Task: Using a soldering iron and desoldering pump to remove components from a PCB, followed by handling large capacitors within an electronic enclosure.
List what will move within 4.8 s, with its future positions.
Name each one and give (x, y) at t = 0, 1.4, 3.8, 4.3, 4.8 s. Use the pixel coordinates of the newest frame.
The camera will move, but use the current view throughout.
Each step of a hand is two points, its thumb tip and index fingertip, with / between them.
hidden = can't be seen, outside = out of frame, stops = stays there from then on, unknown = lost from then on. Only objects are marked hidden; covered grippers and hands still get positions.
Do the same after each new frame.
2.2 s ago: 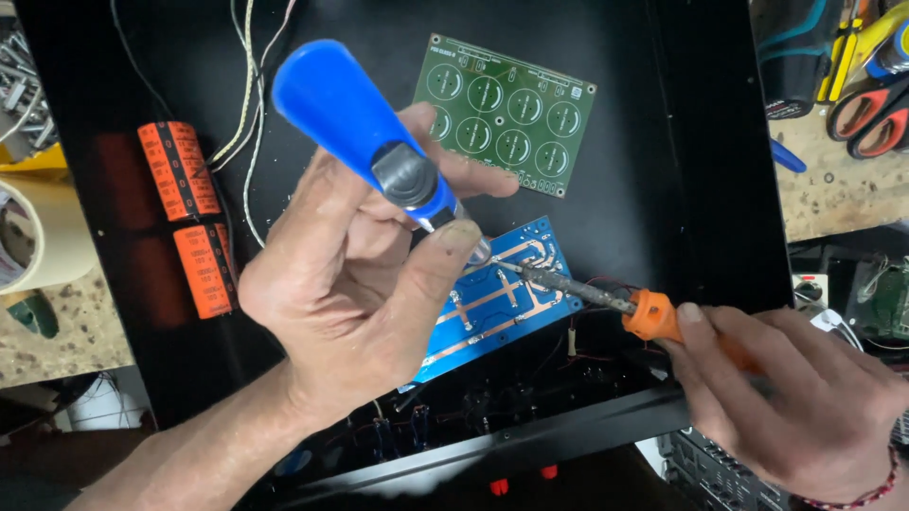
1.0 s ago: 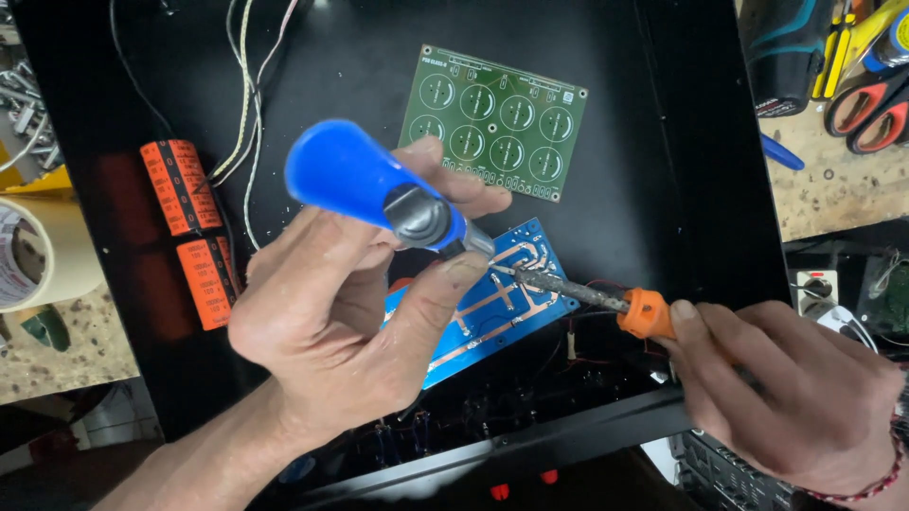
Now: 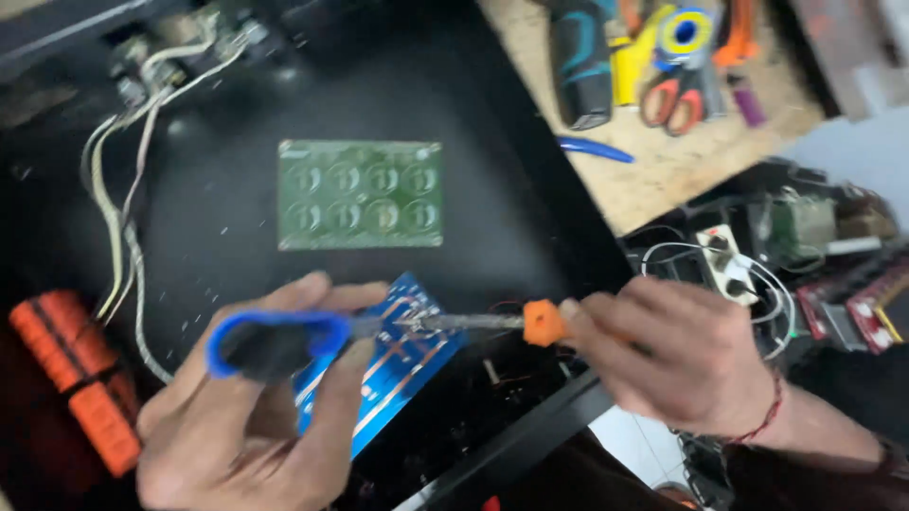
blue desoldering pump: (315, 335) (473, 265) outside outside outside
orange-handled soldering iron: (541, 322) hidden hidden hidden (762, 165)
left hand: (366, 337)/(322, 285) (513, 327)/(529, 229) outside outside unknown

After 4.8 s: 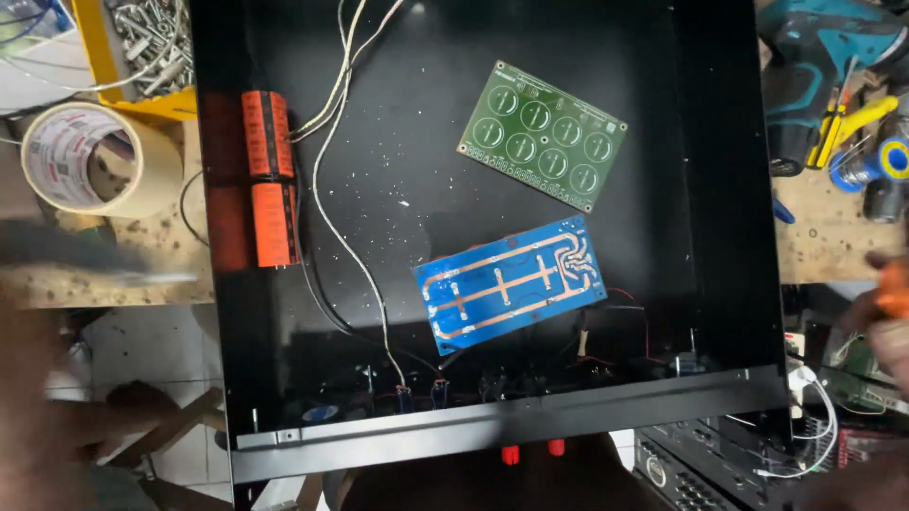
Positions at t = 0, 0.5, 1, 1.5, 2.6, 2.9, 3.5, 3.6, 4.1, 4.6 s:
blue desoldering pump: (49, 281) (540, 152) (528, 143) (516, 151) (513, 155) (513, 149) (513, 145) (514, 147) (521, 147) (532, 148)
orange-handled soldering iron: (892, 288) (728, 336) (692, 306) (684, 307) (677, 297) stops
right hand: (881, 294)/(868, 267) (754, 367)/(759, 295) (708, 336)/(714, 280) (710, 342)/(711, 281) (695, 324)/(698, 277) (696, 321)/(698, 277) (704, 327)/(698, 275) (705, 323)/(700, 277) (700, 306)/(695, 276) (708, 304)/(696, 273)

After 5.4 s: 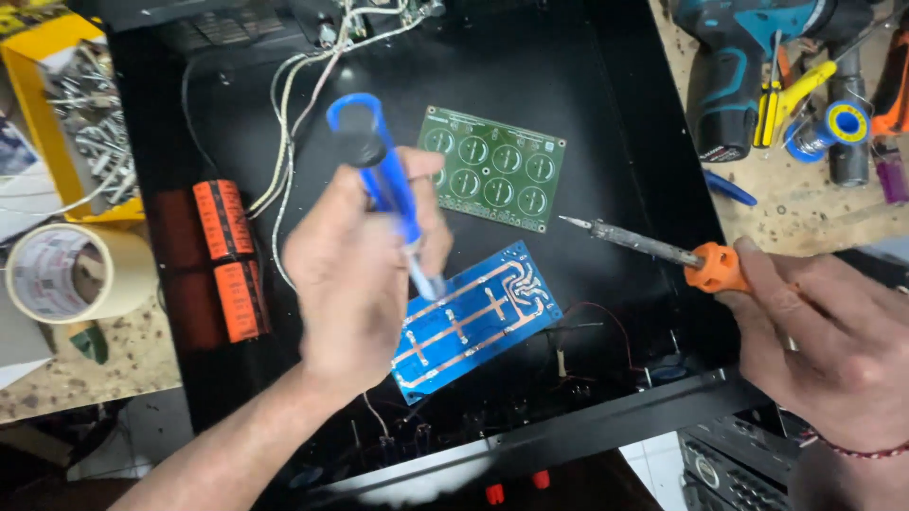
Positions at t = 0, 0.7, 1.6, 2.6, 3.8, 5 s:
blue desoldering pump: (395, 199) (367, 244) (404, 242) (406, 192) (468, 231) (432, 247)
orange-handled soldering iron: (713, 267) (657, 294) (645, 293) (628, 316) (628, 325) (728, 264)
blue circuit board with copper traces: (464, 321) (464, 321) (464, 321) (464, 321) (464, 321) (430, 317)
left hand: (382, 221)/(427, 199) (349, 240)/(338, 182) (399, 230)/(437, 180) (424, 220)/(404, 150) (491, 249)/(471, 197) (472, 265)/(474, 262)
right hand: (739, 279)/(743, 247) (677, 304)/(680, 273) (664, 298)/(664, 275) (649, 343)/(648, 303) (656, 347)/(653, 312) (739, 300)/(764, 253)

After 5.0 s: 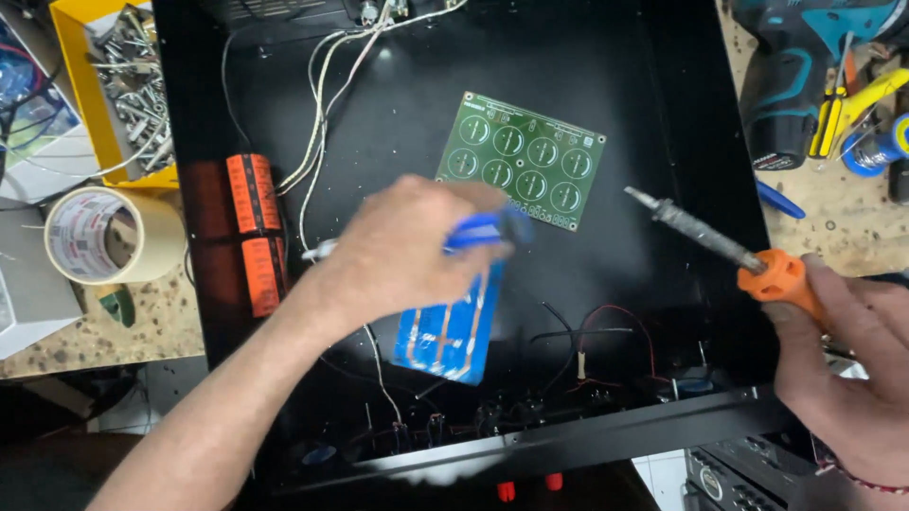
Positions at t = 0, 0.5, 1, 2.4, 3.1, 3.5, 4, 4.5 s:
blue desoldering pump: (462, 234) (416, 160) (426, 193) (356, 198) (366, 150) (424, 191) (402, 170) (391, 166)
orange-handled soldering iron: (771, 275) (735, 294) (645, 321) (638, 313) (656, 324) (692, 294) (683, 278) (672, 300)
blue circuit board with copper traces: (452, 305) (479, 309) stops
left hand: (502, 256)/(503, 253) (432, 176)/(445, 90) (450, 210)/(455, 144) (338, 179)/(384, 127) (376, 157)/(352, 77) (402, 169)/(421, 139) (386, 151)/(398, 117) (408, 198)/(397, 102)
right hand: (779, 314)/(813, 267) (746, 319)/(754, 319) (672, 346)/(669, 307) (655, 337)/(658, 301) (684, 357)/(677, 309) (646, 332)/(656, 288) (615, 322)/(611, 292) (861, 368)/(857, 321)

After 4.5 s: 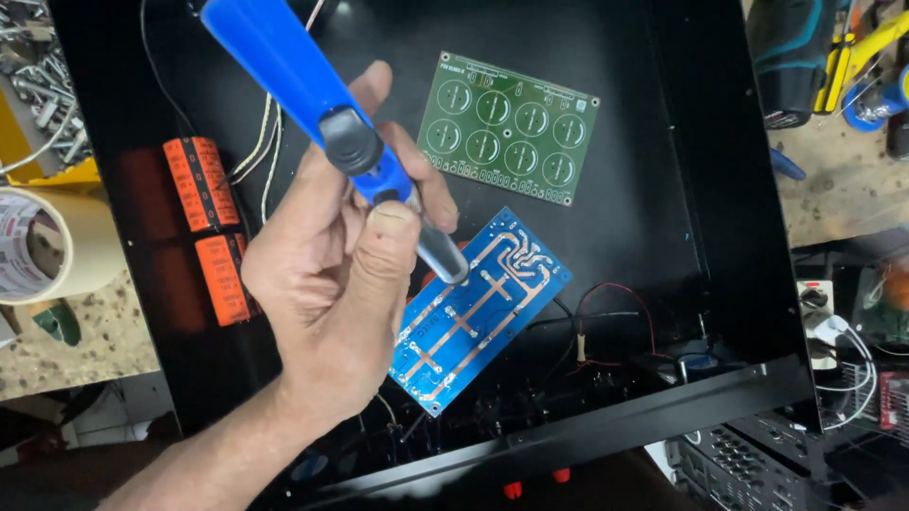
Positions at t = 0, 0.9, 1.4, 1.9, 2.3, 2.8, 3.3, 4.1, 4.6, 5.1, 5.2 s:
blue desoldering pump: (372, 168) (459, 222) (480, 257) (478, 250) (476, 244) (475, 246) (461, 244) (457, 240) (474, 244) (543, 307) (588, 319)
orange-handled soldering iron: (687, 288) (667, 323) (666, 319) (670, 309) (673, 314) (672, 313) (665, 321) (655, 338) (654, 340) (712, 327) (797, 298)
left hand: (398, 212)/(371, 82) (492, 254)/(470, 180) (522, 284)/(476, 202) (515, 277)/(479, 207) (515, 280)/(477, 204) (508, 277)/(480, 213) (494, 272)/(464, 226) (492, 274)/(447, 217) (515, 274)/(480, 197) (540, 314)/(568, 264) (561, 317)/(592, 272)
right hand: (862, 336)/(857, 288) (686, 349)/(684, 296) (680, 335)/(684, 292) (692, 330)/(700, 294) (703, 348)/(705, 298) (701, 345)/(702, 292) (688, 355)/(690, 299) (671, 364)/(682, 320) (671, 372)/(680, 319) (727, 386)/(751, 358) (808, 348)/(841, 266)

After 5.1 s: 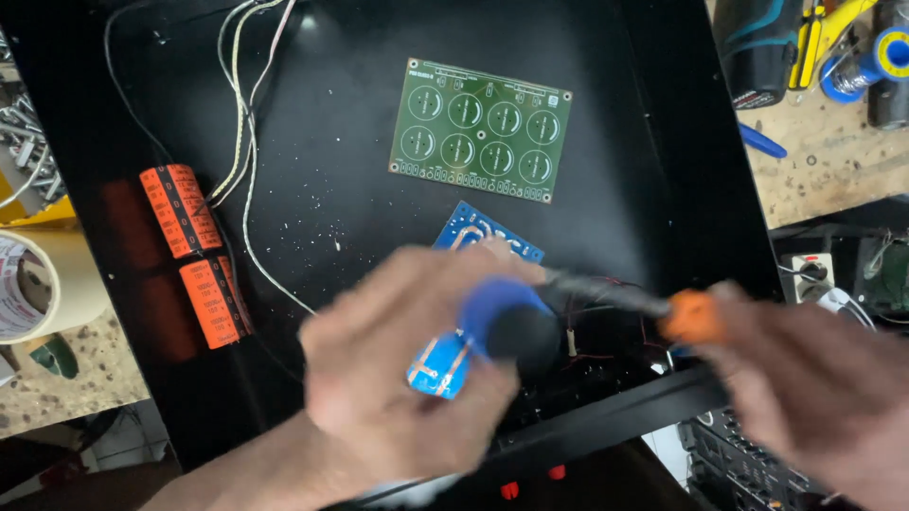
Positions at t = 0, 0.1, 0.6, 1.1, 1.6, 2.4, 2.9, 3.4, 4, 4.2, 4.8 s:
blue desoldering pump: (500, 315) (545, 324) (219, 280) (263, 301) (240, 295) (432, 292) (409, 275) (440, 239) (493, 282) (500, 300) (283, 312)
orange-handled soldering iron: (689, 317) (773, 281) (679, 320) (669, 325) (650, 331) (638, 359) (639, 364) (637, 362) (680, 352) (778, 312) (661, 326)
left hand: (500, 322)/(520, 272) (521, 323)/(544, 278) outside/(326, 256) (102, 327)/(368, 260) (113, 242)/(207, 172) (464, 309)/(431, 198) (456, 300)/(389, 192) (475, 268)/(430, 168) (531, 292)/(540, 261) (536, 324)/(553, 308) (213, 320)/(298, 201)
right hand: (710, 374)/(723, 347) (788, 330)/(813, 247) (700, 358)/(705, 294) (688, 359)/(697, 299) (666, 356)/(671, 308) (662, 403)/(664, 341) (663, 414)/(667, 341) (662, 408)/(661, 344) (709, 387)/(719, 324) (807, 345)/(795, 325) (687, 359)/(682, 303)

